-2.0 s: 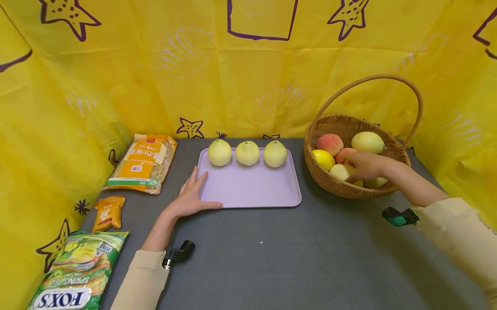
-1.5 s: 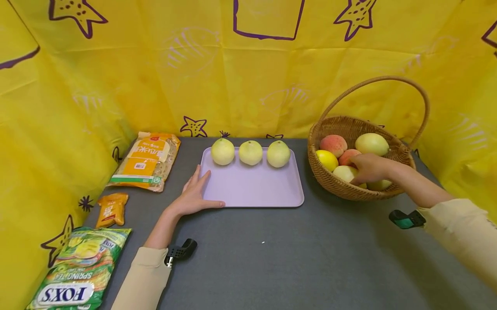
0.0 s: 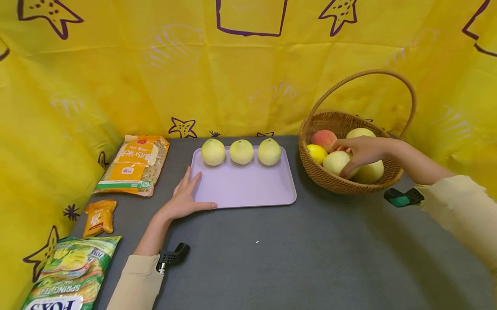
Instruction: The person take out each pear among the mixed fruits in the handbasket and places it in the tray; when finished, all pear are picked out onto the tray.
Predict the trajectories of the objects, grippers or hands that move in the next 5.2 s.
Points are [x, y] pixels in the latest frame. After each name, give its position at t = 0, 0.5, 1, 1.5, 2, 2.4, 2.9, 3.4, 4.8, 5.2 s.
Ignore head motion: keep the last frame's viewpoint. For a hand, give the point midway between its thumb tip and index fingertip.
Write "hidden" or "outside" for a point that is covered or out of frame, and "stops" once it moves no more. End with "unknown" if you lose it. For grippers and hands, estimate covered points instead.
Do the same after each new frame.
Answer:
pale yellow pear: [339, 164] [339, 146] [329, 133] [294, 144] [260, 159] [244, 166] [231, 173] [221, 177] [215, 179] [215, 180]
right hand: [335, 164] [336, 143] [327, 129] [291, 138] [256, 155] [240, 162] [225, 170] [214, 174] [211, 178] [212, 181]

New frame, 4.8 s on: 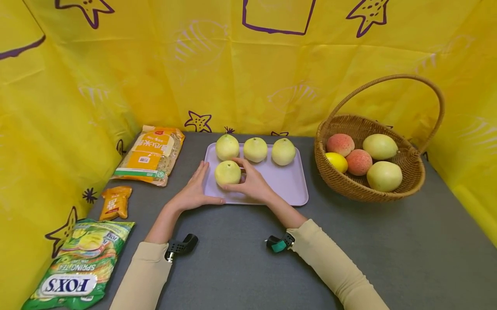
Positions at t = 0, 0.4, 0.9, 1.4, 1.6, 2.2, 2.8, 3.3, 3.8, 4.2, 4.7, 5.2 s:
right hand: [224, 173] [225, 176] [222, 178] [224, 176] [230, 174] [251, 176] [272, 181] [289, 185] [308, 188] [332, 168] [350, 141] [362, 124]

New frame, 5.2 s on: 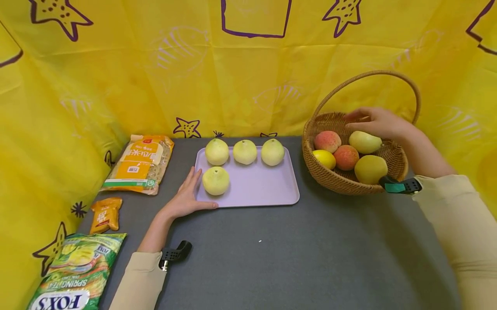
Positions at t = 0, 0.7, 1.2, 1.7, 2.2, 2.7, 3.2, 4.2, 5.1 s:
pale yellow pear: [365, 142] [365, 141] [365, 141] [364, 141] [363, 138] [360, 137] [353, 139] [336, 146] [310, 157]
right hand: [345, 120] [360, 128] [363, 136] [362, 138] [360, 135] [355, 133] [348, 138] [336, 141] [307, 154]

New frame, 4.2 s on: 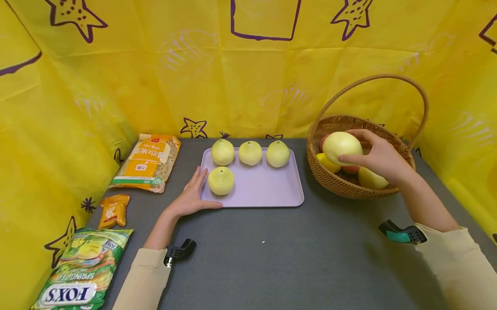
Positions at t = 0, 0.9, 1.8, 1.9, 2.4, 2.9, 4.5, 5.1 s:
pale yellow pear: [342, 149] [315, 159] [290, 172] [289, 173] [278, 181] [269, 183] [254, 181] [253, 182]
right hand: [342, 144] [312, 156] [286, 170] [285, 172] [274, 179] [266, 181] [248, 178] [249, 180]

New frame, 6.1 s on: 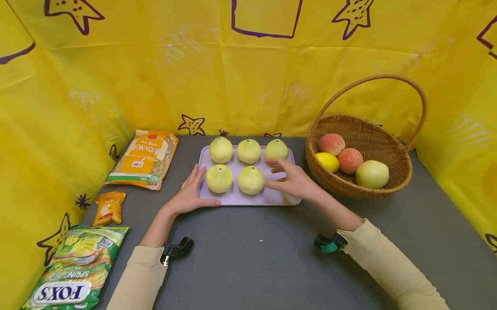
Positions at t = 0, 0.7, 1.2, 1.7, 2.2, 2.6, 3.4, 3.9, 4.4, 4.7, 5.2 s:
pale yellow pear: [372, 175] [372, 175] [372, 175] [372, 175] [372, 175] [372, 175] [372, 175] [373, 175] [373, 173] [372, 170] [362, 162]
right hand: [262, 174] [288, 159] [314, 147] [336, 136] [346, 133] [353, 137] [362, 162] [366, 174] [365, 172] [365, 167] [357, 157]

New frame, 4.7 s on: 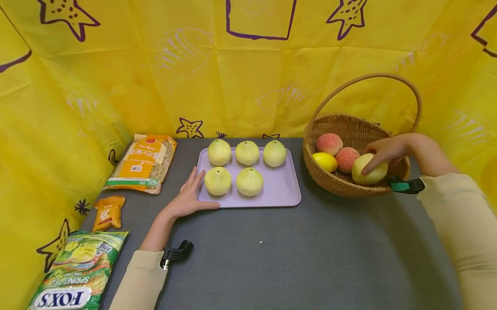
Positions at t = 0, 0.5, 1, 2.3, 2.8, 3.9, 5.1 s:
pale yellow pear: [370, 169] [359, 161] [348, 155] [319, 153] [304, 159] [285, 179] [281, 185]
right hand: [363, 166] [355, 157] [346, 153] [313, 148] [300, 155] [279, 177] [276, 182]

